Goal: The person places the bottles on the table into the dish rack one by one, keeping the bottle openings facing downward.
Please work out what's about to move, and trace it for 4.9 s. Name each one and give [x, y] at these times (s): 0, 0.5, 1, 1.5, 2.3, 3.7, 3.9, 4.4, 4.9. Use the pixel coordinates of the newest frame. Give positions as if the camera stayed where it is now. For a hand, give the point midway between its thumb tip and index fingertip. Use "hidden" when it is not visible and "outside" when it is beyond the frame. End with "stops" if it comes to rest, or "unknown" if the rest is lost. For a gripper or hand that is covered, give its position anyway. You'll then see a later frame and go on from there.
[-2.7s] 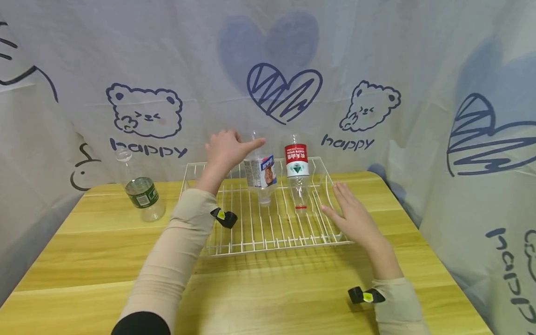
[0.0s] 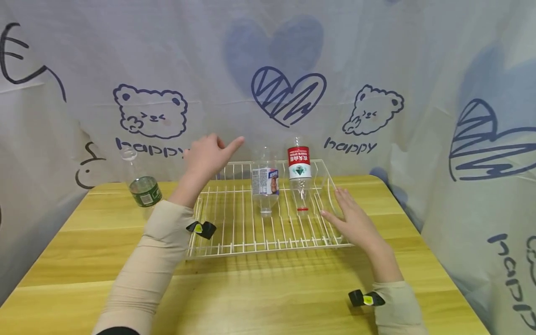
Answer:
clear bottle with green label: [142, 185] [142, 185] [142, 185] [142, 185] [143, 185] [148, 181] [147, 177] [157, 170] [178, 169]
left hand: [234, 146] [192, 149] [158, 170] [143, 200] [154, 206] [159, 204] [157, 200] [152, 190] [158, 186]

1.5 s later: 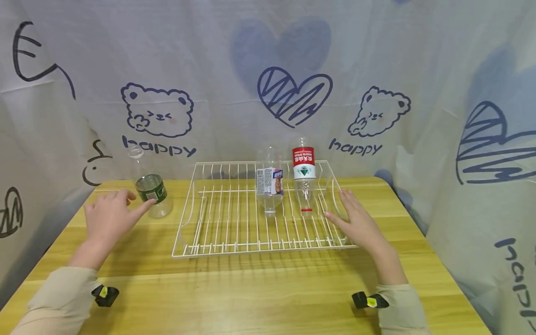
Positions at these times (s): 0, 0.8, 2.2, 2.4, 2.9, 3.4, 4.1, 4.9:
clear bottle with green label: [148, 183] [148, 183] [153, 179] [152, 175] [163, 169] [184, 168] [225, 186] [248, 197]
left hand: [148, 198] [159, 204] [164, 202] [162, 198] [157, 188] [164, 184] [186, 185] [205, 178]

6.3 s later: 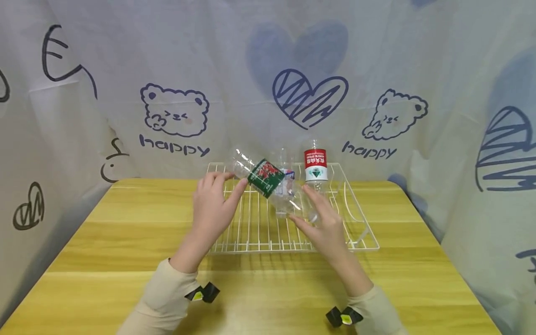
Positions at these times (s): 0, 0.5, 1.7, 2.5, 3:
clear bottle with green label: [271, 183] [265, 179] [241, 161] [238, 167] [242, 174]
left hand: [241, 178] [243, 165] [232, 140] [235, 146] [239, 153]
right hand: [293, 202] [285, 202] [326, 187] [343, 201] [341, 206]

